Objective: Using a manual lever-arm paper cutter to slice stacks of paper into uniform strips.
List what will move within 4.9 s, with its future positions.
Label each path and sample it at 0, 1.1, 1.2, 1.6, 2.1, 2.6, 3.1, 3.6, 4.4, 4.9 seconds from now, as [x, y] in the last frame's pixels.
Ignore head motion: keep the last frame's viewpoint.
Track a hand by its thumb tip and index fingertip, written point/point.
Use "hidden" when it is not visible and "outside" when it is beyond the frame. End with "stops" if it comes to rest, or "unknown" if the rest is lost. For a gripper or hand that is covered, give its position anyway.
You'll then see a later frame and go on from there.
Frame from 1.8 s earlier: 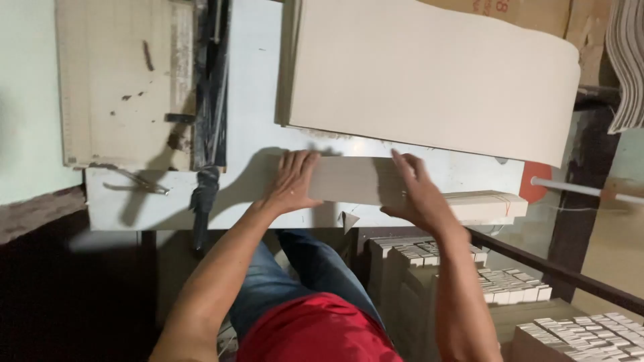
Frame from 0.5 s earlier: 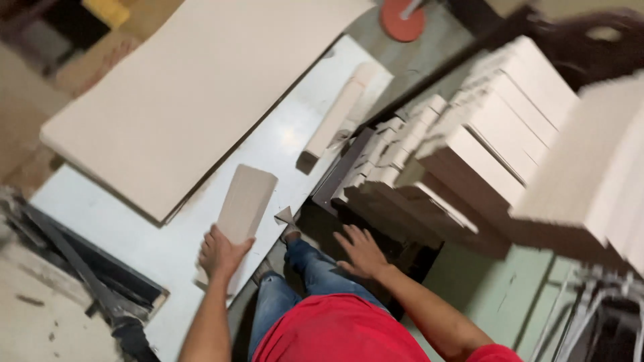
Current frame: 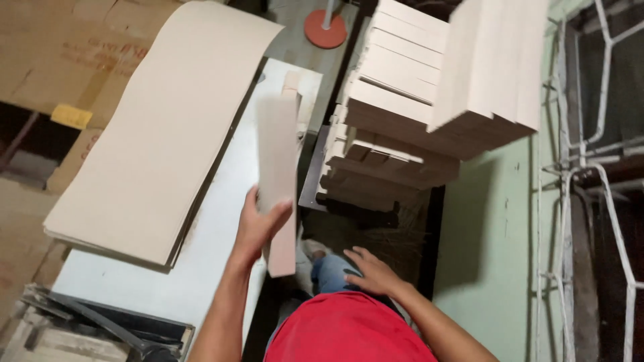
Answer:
stack of paper strips: [278, 186] [458, 37] [457, 42] [439, 50] [434, 50] [442, 50] [464, 45] [436, 55] stops
left hand: [287, 204]/[270, 185] [544, 16]/[470, 55] [544, 19]/[468, 58] [486, 39]/[442, 66] [483, 23]/[445, 39] [474, 34]/[436, 40] [458, 128]/[409, 106] [397, 144]/[400, 116] [400, 140]/[401, 114] [403, 154]/[384, 120]
right hand: [346, 278]/[345, 252] [595, 78]/[585, 61] [584, 68]/[565, 54] [553, 67]/[548, 50] [607, 43]/[559, 35] [577, 52]/[542, 47] [596, 40]/[559, 37] [575, 50]/[546, 45] [554, 69]/[535, 62] [553, 74]/[536, 67]

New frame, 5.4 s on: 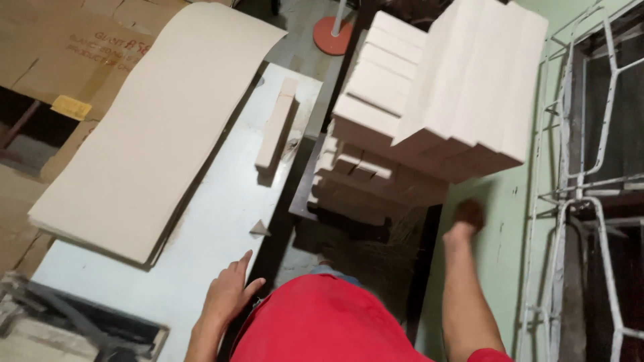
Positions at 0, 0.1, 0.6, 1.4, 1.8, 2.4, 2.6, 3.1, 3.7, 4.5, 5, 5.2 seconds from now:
large paper sheet: [153, 131] [153, 131] [153, 131] [153, 131] [153, 131] [146, 109] [141, 106] [147, 106] [149, 108] [151, 105] [152, 108] [154, 110]
left hand: [261, 278]/[248, 250] [249, 287]/[236, 259] [184, 321]/[173, 292] [154, 292]/[137, 284] [154, 255]/[137, 266] [133, 259]/[128, 260] [119, 260]/[115, 259] [112, 259]/[102, 257] [109, 253]/[106, 257] [111, 245]/[107, 224] [118, 244]/[97, 253] [123, 241]/[101, 255]
right hand: [463, 206]/[465, 210] [423, 236]/[425, 236] [329, 264]/[334, 258] [226, 232]/[232, 225] [203, 218]/[210, 216] [201, 203]/[210, 201] [166, 199]/[179, 198] [156, 199]/[158, 201] [151, 199]/[155, 198] [147, 198]/[153, 198] [148, 198]/[154, 199] [151, 199]/[158, 198]

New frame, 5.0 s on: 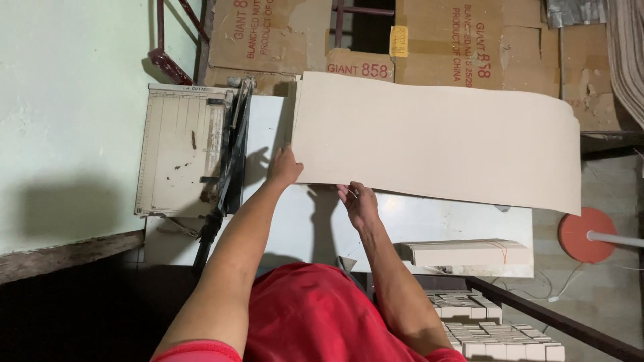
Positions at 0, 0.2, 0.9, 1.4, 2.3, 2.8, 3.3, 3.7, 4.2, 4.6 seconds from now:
large paper sheet: [438, 143] [436, 144] [435, 142] [433, 139] [444, 137] [444, 137] [436, 155] [387, 168] [368, 163] [350, 158]
left hand: [301, 164]/[288, 148] [304, 167]/[287, 151] [306, 167]/[291, 148] [302, 166]/[285, 154] [310, 158]/[303, 155] [303, 161]/[290, 152] [243, 206]/[243, 193] [173, 227]/[179, 213] [157, 256]/[160, 251] [146, 227]/[144, 224]
right hand: [351, 181]/[352, 186] [351, 182]/[353, 186] [351, 180]/[356, 186] [349, 181]/[353, 186] [349, 168]/[337, 176] [354, 156]/[349, 164] [334, 202]/[332, 210] [280, 209]/[281, 215] [236, 232]/[245, 225] [231, 201]/[237, 189]

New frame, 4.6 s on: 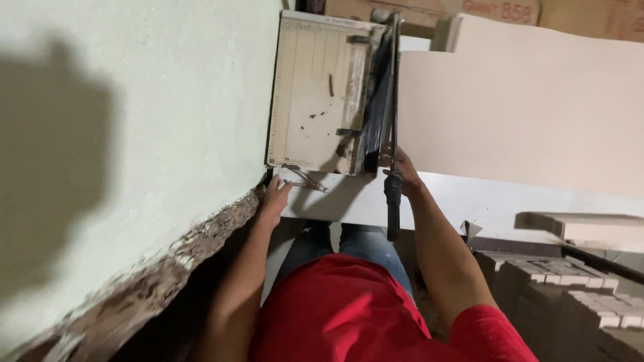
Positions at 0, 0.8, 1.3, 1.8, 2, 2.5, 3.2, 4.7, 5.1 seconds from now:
large paper sheet: [528, 121] [536, 120] [560, 127] [565, 140] [564, 142] [554, 133] [532, 115] [544, 126] [533, 119]
left hand: [292, 181]/[278, 176] [292, 167]/[277, 170] [302, 170]/[286, 170] [328, 165]/[317, 161] [333, 166]/[323, 160] [353, 162]/[346, 154] [370, 142]/[377, 103] [317, 133]/[318, 131] [370, 132]/[373, 101]
right hand: [382, 159]/[380, 146] [375, 159]/[374, 144] [436, 167]/[447, 179] [436, 179]/[435, 181] [439, 186]/[439, 191] [419, 172]/[417, 181] [411, 162]/[403, 175] [451, 163]/[448, 176] [426, 161]/[425, 164]

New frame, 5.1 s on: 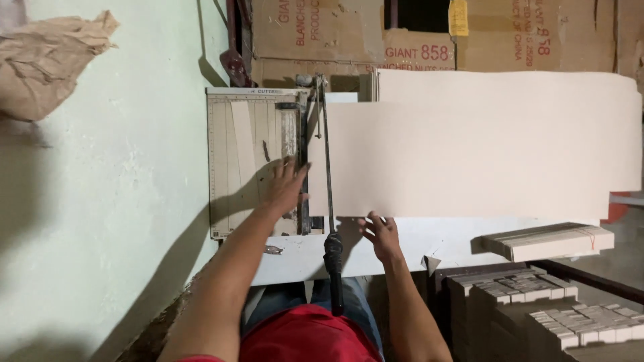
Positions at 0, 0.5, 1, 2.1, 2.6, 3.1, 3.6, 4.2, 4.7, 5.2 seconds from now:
single paper strip: hidden hidden hidden hidden hidden hidden [263, 154] [247, 148] stops
left hand: [309, 195]/[307, 164] [307, 202]/[309, 160] [309, 201]/[309, 159] [285, 193]/[288, 177] [310, 204]/[311, 161] [312, 203]/[314, 160] [298, 201]/[293, 200] [316, 202]/[310, 160] [311, 203]/[311, 160] [329, 200]/[321, 180]
right hand: [370, 211]/[372, 212] [326, 234]/[341, 212] [318, 259]/[330, 231] [379, 217]/[382, 219] [329, 240]/[343, 220] [318, 261]/[333, 233] [395, 204]/[404, 216] [370, 210]/[369, 216] [323, 265]/[332, 233] [363, 233]/[350, 216]

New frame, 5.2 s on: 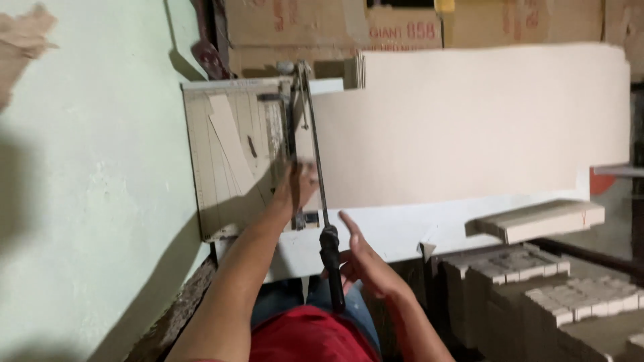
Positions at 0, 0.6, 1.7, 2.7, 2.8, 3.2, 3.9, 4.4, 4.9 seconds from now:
large paper sheet: [448, 143] [450, 156] [439, 152] [429, 152] [428, 149] [434, 151] [434, 151] [437, 159] [422, 147]
single paper strip: [305, 146] [237, 142] [238, 148] [238, 148] [238, 148] [238, 148] [238, 148] hidden hidden
single paper strip: hidden hidden hidden hidden hidden hidden [305, 152] [273, 153] [255, 139]
left hand: [322, 197]/[312, 177] [269, 191]/[271, 177] [302, 200]/[301, 159] [307, 193]/[303, 155] [310, 196]/[302, 152] [300, 197]/[301, 149] [312, 185]/[311, 167] [276, 201]/[272, 198] [306, 191]/[297, 153]
right hand: [357, 233]/[343, 214] [393, 210]/[393, 217] [314, 260]/[330, 230] [367, 209]/[373, 204] [366, 207]/[372, 204] [314, 262]/[338, 220] [350, 239]/[346, 215] [397, 212]/[400, 212] [372, 205]/[376, 202]

